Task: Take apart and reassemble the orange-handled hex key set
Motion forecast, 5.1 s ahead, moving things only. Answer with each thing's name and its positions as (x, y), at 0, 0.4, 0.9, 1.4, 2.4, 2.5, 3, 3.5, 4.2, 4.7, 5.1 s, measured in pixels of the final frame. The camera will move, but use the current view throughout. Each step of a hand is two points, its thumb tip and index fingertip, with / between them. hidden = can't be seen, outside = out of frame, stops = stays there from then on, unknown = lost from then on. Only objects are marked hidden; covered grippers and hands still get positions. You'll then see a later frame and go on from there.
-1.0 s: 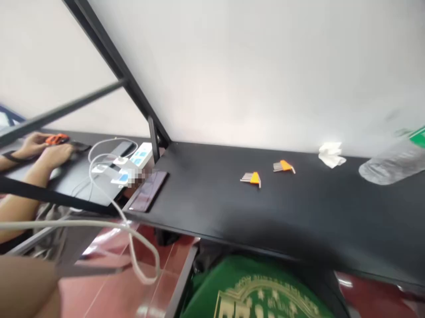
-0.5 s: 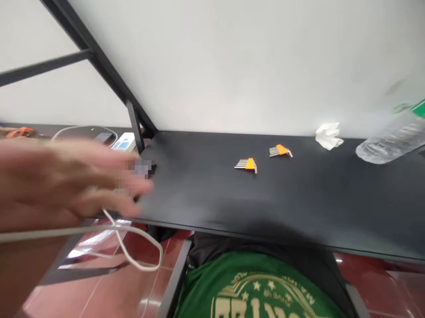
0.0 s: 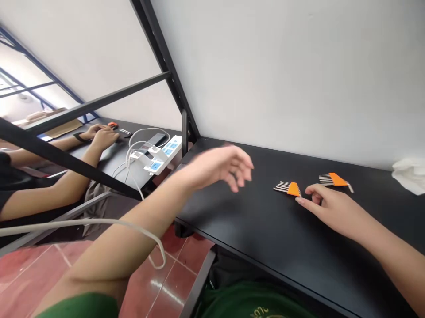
orange hex key holder: (294, 189) (288, 197) (282, 193) (270, 180) (281, 181) (279, 181) (276, 173) (283, 180) (276, 178) (274, 177) (282, 185)
largest silver hex key: (286, 193) (287, 195) (289, 199) (296, 189) (300, 193) stops
large silver hex key: hidden hidden hidden hidden (299, 182) (298, 183) (295, 188) (294, 190) stops
medium silver hex key: hidden hidden hidden hidden hidden hidden hidden (296, 182) (297, 179) (292, 192) hidden
right hand: (299, 198)/(307, 197) (295, 200)/(299, 203) (293, 199)/(291, 198) (313, 194)/(307, 195) (311, 190)/(306, 186) (315, 191)/(310, 187) (305, 196)/(299, 193) (300, 188)/(298, 186) (310, 188)/(305, 184) (301, 199)/(299, 198) (300, 191)/(297, 190)

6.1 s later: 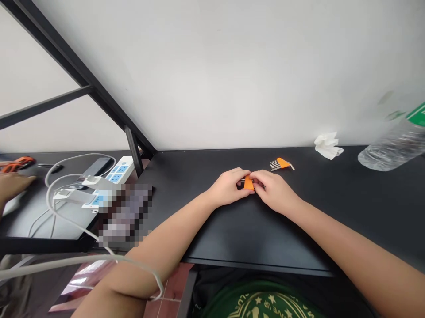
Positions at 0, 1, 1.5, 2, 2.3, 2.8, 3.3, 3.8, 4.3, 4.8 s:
orange hex key holder: (248, 184) (245, 178) (248, 179) (239, 174) (241, 178) (248, 181) (249, 182) (249, 182) (242, 174) (249, 180)
small silver hex key: hidden hidden (254, 175) (257, 178) (251, 185) hidden hidden hidden hidden hidden
left hand: (252, 191)/(251, 181) (249, 186)/(248, 171) (252, 187)/(251, 175) (243, 182)/(241, 169) (246, 185)/(246, 172) (253, 188)/(251, 174) (254, 191)/(253, 176) (253, 189)/(252, 176) (247, 183)/(244, 168) (251, 188)/(252, 173)
right hand: (256, 183)/(251, 185) (258, 177)/(258, 178) (258, 182)/(255, 178) (265, 182)/(262, 181) (258, 190)/(257, 189) (254, 179)/(254, 181) (255, 179)/(254, 178) (261, 181)/(257, 178) (265, 182)/(261, 184) (256, 179)/(254, 178)

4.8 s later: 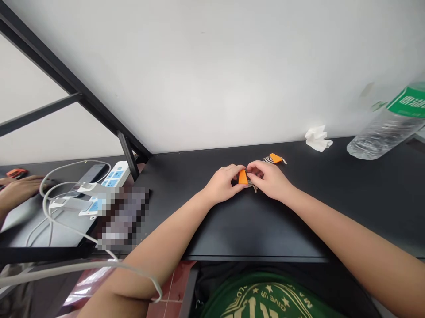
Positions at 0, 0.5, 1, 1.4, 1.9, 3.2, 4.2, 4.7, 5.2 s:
orange hex key holder: (243, 178) (234, 172) (230, 169) (232, 168) (231, 171) stops
largest silver hex key: (245, 187) (245, 187) (245, 187) (249, 169) (246, 174) stops
left hand: (246, 185)/(246, 170) (238, 179)/(237, 166) (235, 176)/(233, 163) (236, 175)/(234, 162) (235, 177)/(233, 165) (203, 177)/(202, 164) (138, 201)/(137, 187) (133, 206)/(132, 189) (126, 219)/(131, 207)
right hand: (250, 176)/(248, 175) (260, 173)/(254, 174) (253, 184)/(254, 184) (258, 169)/(256, 168) (254, 173)/(253, 172) (269, 162)/(266, 161) (276, 155)/(275, 157) (272, 158)/(271, 160) (272, 159)/(270, 160)

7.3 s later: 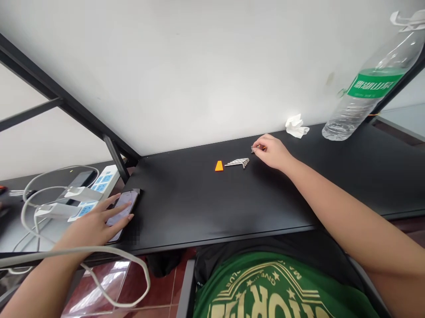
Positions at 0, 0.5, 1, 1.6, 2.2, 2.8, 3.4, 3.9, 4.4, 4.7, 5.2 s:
orange hex key holder: (219, 166) (219, 166) (219, 166) (219, 166) (218, 169) (218, 165) (221, 166) (226, 170) (229, 172) (228, 169) (229, 167)
largest silver hex key: (235, 164) (235, 164) (235, 164) (235, 164) (237, 173) (232, 168) (232, 169) (235, 171) (235, 176) (234, 174) (232, 174)
left hand: (128, 214)/(130, 205) (126, 209)/(123, 196) (125, 207)/(115, 195) (217, 172)/(216, 160) (220, 174)/(220, 166) (220, 171)/(219, 159) (225, 172)/(225, 158) (233, 175)/(230, 161) (236, 180)/(233, 160) (233, 177)/(231, 154) (229, 173)/(228, 168)
right hand: (255, 151)/(253, 152) (255, 151)/(253, 152) (255, 152)/(254, 153) (250, 163)/(250, 164) (248, 174)/(248, 175) (241, 168)/(242, 169) (238, 171)/(238, 171) (239, 172)/(240, 171) (234, 175)/(237, 173) (234, 173)/(237, 174) (229, 172)/(236, 169)

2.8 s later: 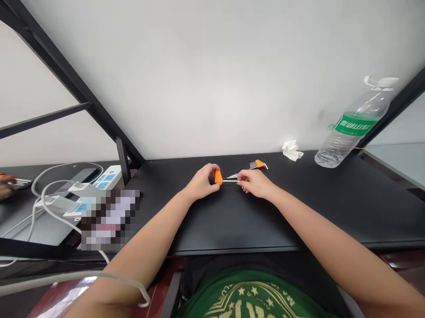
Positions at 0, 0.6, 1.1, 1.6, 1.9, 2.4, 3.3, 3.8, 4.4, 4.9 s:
orange hex key holder: (218, 177) (220, 179) (224, 183) (227, 185) (227, 182) (228, 180) (221, 179) (222, 180) stops
largest silver hex key: (231, 181) (231, 182) (233, 185) (233, 189) (232, 187) (231, 186) (227, 185) (229, 186) (233, 191) (230, 188)
left hand: (219, 183)/(219, 171) (224, 184)/(225, 172) (231, 188)/(229, 175) (233, 193)/(232, 174) (231, 190)/(231, 169) (228, 186)/(227, 181) (224, 185)/(219, 182) (226, 187)/(220, 183) stops
right hand: (239, 183)/(240, 184) (236, 185)/(236, 185) (236, 186)/(238, 185) (232, 188)/(235, 186) (232, 186)/(235, 187) (227, 184)/(234, 182) (247, 187)/(247, 187) (239, 182)/(241, 184) (231, 188)/(232, 184) (241, 179)/(242, 181)

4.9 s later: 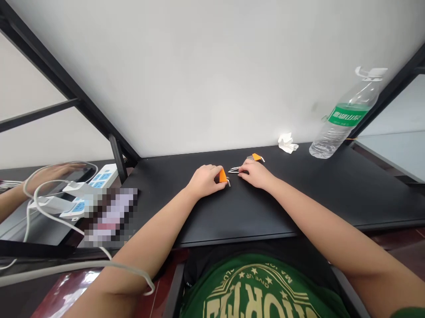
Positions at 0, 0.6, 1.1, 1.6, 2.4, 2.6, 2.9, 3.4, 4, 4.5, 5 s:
medium silver hex key: (234, 171) (232, 177) (231, 180) hidden hidden hidden hidden hidden hidden hidden hidden
medium silver hex key: hidden hidden hidden (234, 169) (232, 178) (232, 179) (232, 177) (231, 176) (230, 177) stops
left hand: (225, 182)/(221, 178) (224, 184)/(222, 179) (227, 185)/(224, 182) (225, 184)/(223, 178) (226, 185)/(226, 179) (227, 186)/(225, 180) (227, 185)/(225, 180) (226, 185)/(225, 180) (226, 185)/(224, 180) (228, 185)/(225, 182) (229, 189)/(227, 186)
right hand: (238, 173)/(239, 175) (241, 181)/(240, 183) (234, 182)/(228, 184) (241, 172)/(241, 175) (242, 180)/(241, 182) (239, 178)/(238, 181) (239, 176)/(238, 180) (238, 175)/(236, 179) (236, 176)/(236, 180) (230, 182)/(231, 180) (230, 190)/(232, 186)

